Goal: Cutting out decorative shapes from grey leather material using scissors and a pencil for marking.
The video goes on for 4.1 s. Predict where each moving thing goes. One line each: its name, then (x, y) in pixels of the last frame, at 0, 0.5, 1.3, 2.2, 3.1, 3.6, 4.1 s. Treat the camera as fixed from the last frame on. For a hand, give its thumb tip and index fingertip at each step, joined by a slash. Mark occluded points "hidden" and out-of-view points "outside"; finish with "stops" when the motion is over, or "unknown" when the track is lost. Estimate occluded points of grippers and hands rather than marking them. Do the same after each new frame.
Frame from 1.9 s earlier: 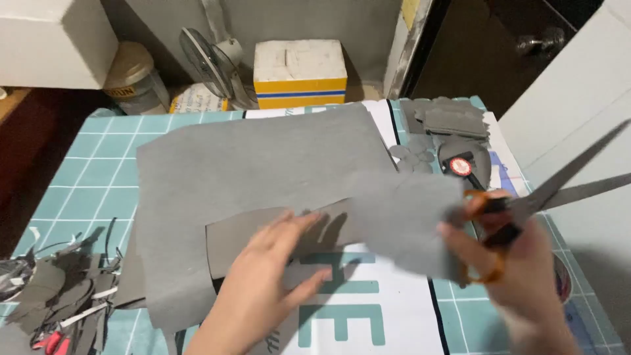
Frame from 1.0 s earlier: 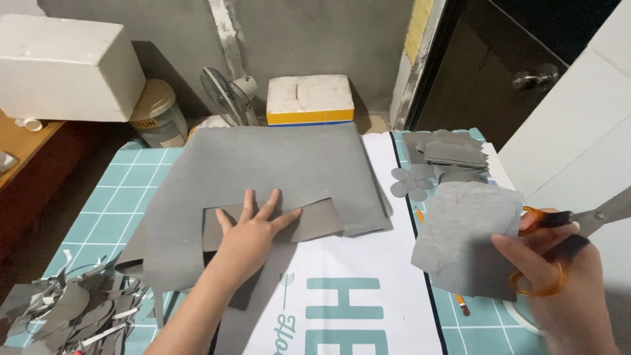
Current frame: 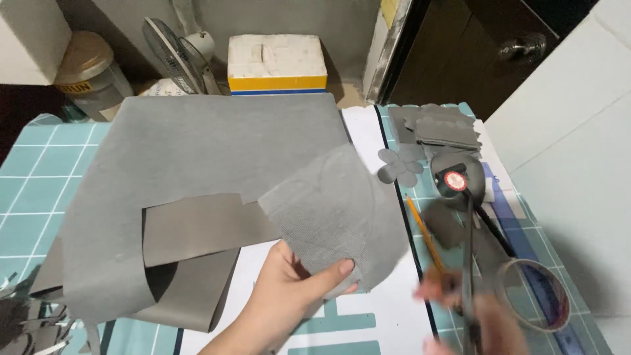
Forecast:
orange-handled scissors: (469, 296) (384, 343) (377, 311) stops
grey leather piece with heart outline: (333, 222) (293, 212) (300, 217) (300, 215) (303, 215) (301, 215) (306, 220)
left hand: (351, 262)/(352, 234) (335, 252)/(333, 238) (346, 262)/(334, 242) (342, 259)/(326, 234) (342, 261)/(325, 238) (342, 260)/(328, 239) (347, 267)/(326, 230)
right hand: (460, 302)/(433, 292) (366, 334)/(367, 354) (381, 302)/(358, 332) (358, 352)/(369, 348) (368, 353)/(373, 349) outside/(375, 344) (389, 305)/(370, 346)

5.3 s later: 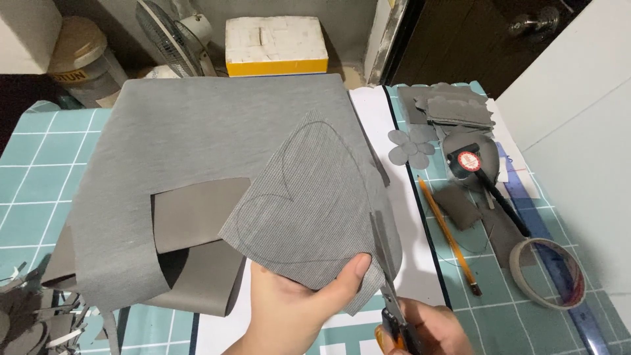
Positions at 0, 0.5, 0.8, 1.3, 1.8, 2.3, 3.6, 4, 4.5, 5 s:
orange-handled scissors: (390, 300) (385, 299) (383, 296) (381, 295) (382, 297) (386, 297) (399, 280) stops
grey leather piece with heart outline: (312, 209) (313, 215) (317, 215) (317, 216) (319, 221) (321, 220) (335, 233) stops
left hand: (363, 260)/(336, 225) (363, 258)/(330, 215) (367, 259)/(318, 206) (360, 257)/(326, 215) (341, 239)/(321, 206) (345, 242)/(324, 207) (360, 258)/(330, 213) (359, 258)/(333, 222) stops
right hand: (384, 303)/(388, 333) (375, 309)/(382, 334) (373, 297)/(378, 328) (374, 311)/(370, 326) (389, 284)/(384, 316) (370, 313)/(362, 303) (392, 308)/(368, 285) (394, 302)/(369, 279) (397, 313)/(368, 280) (394, 310)/(369, 281)

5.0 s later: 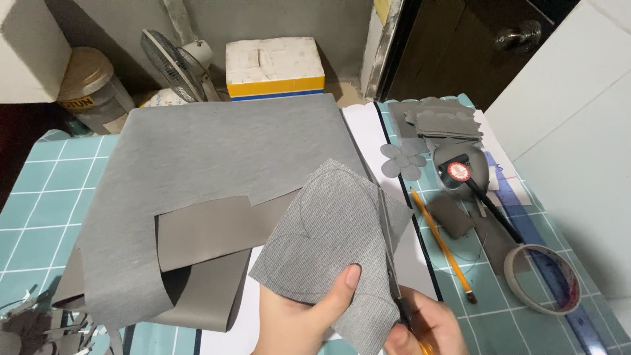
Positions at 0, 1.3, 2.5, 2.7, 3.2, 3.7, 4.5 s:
orange-handled scissors: (396, 292) (407, 279) (419, 277) (427, 274) (431, 275) (439, 282) (433, 277)
grey leather piece with heart outline: (330, 247) (344, 253) (355, 260) (362, 268) (361, 267) (341, 256) (344, 264)
left hand: (354, 271)/(331, 234) (366, 278)/(346, 230) (371, 292)/(354, 234) (374, 301)/(356, 242) (375, 302)/(365, 240) (342, 269)/(342, 251) (344, 267)/(333, 280)
right hand: (391, 320)/(368, 292) (412, 322)/(394, 305) (423, 323)/(415, 327) (442, 322)/(408, 314) (444, 319)/(428, 335) (444, 324)/(444, 339) (443, 321)/(421, 321)

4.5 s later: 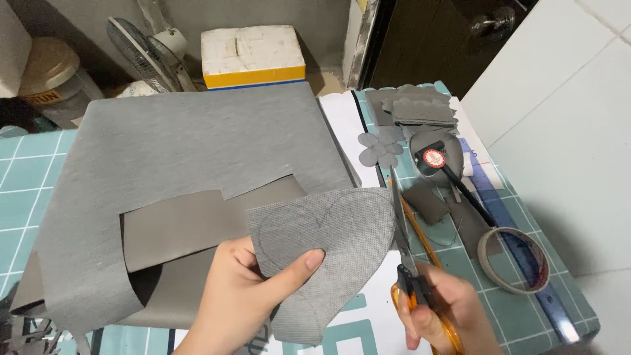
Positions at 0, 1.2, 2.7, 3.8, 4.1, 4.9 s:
orange-handled scissors: (407, 262) (407, 287) (352, 279) (373, 285) stops
grey leather piece with heart outline: (317, 254) (297, 237) (260, 231) (276, 229) stops
left hand: (317, 257)/(307, 271) (285, 244)/(286, 245) (311, 252)/(309, 266) (324, 263)/(314, 270) (319, 262)/(310, 245) (310, 256)/(307, 234)
right hand: (416, 305)/(397, 307) (410, 329)/(429, 332) (353, 325)/(346, 322) (384, 330)/(381, 329) (384, 337)/(385, 329) (376, 327)/(384, 332)

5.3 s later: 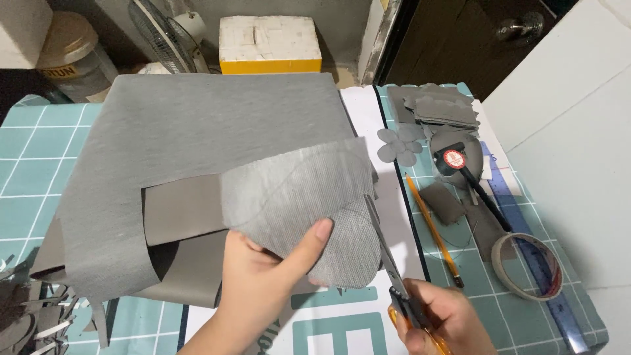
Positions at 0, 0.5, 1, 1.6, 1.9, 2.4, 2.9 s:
orange-handled scissors: (397, 284) (398, 286) (393, 291) (391, 294) (392, 296) (391, 296) (380, 288)
grey leather piece with heart outline: (311, 209) (319, 219) (321, 220) (326, 227) (326, 230) (328, 232) (332, 230)
left hand: (327, 229)/(303, 250) (334, 240)/(300, 270) (323, 225)/(290, 255) (330, 236)/(304, 261) (328, 235)/(314, 252) (328, 237)/(320, 250) (321, 220)/(317, 230)
right hand: (396, 319)/(403, 327) (403, 326)/(405, 328) (389, 332)/(408, 330) (390, 329)/(409, 335) (407, 341)/(416, 337) (404, 350)/(422, 334) (383, 333)/(399, 322)

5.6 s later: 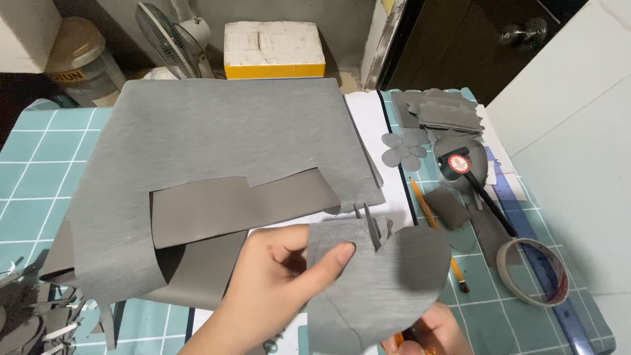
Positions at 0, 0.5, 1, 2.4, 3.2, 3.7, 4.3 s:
orange-handled scissors: (383, 281) (385, 281) (386, 285) (392, 311) (405, 273) (382, 278) (392, 285)
grey leather piece with heart outline: (373, 284) (359, 295) (348, 301) (323, 312) (349, 242) (314, 226) (317, 230)
left hand: (347, 247)/(306, 263) (347, 252)/(309, 277) (344, 258)/(320, 279) (347, 275)/(312, 291) (288, 184)/(311, 189) (327, 220)/(329, 237) (332, 228)/(329, 240)
right hand: (393, 333)/(388, 318) (404, 335)/(395, 329) (392, 343)/(407, 341) outside/(404, 344) (405, 304)/(392, 312) (377, 315)/(370, 310) (391, 326)/(378, 312)

